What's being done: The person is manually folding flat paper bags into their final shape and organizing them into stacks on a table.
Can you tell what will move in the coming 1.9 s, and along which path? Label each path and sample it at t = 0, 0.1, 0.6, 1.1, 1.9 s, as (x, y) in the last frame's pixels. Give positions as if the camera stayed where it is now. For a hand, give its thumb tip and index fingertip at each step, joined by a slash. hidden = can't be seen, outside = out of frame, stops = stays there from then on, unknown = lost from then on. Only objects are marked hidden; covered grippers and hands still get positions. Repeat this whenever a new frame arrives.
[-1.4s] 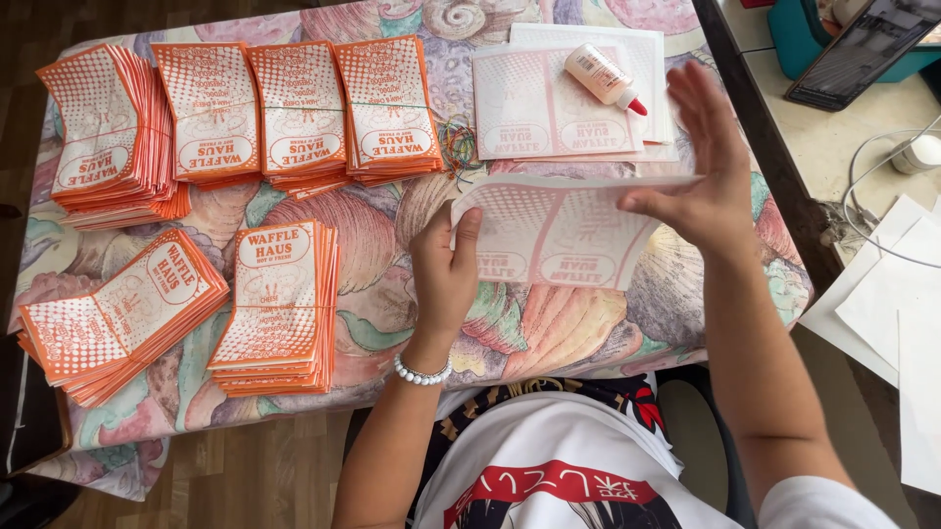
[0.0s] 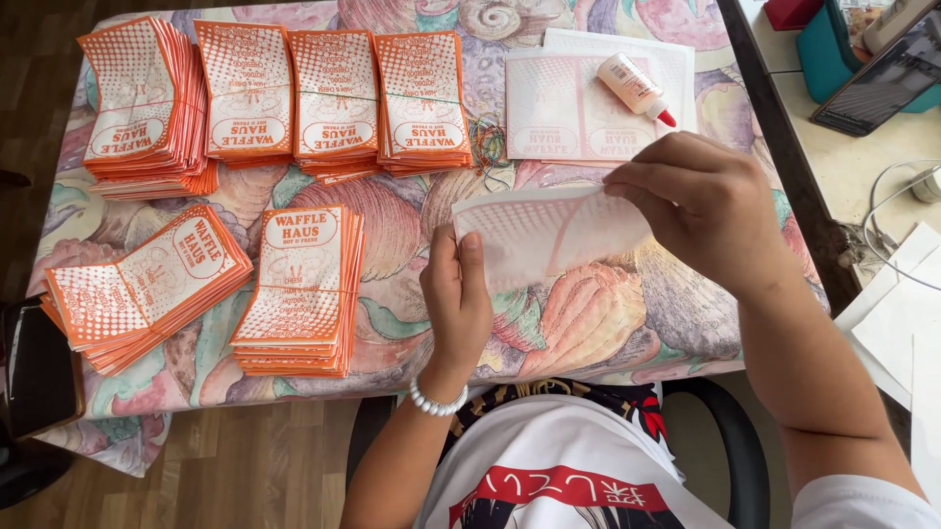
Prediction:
unfolded white paper bag sheet with faint orange print: (556, 234) (568, 267) (570, 288) stops
left hand: (469, 239)/(478, 257) (478, 253)/(485, 246) (485, 223)/(500, 220) (487, 220)/(501, 223) (497, 238)/(491, 246)
right hand: (621, 178)/(611, 184) (613, 201)/(605, 200) (569, 213)/(563, 205) (579, 216)/(575, 222) (569, 228)/(556, 225)

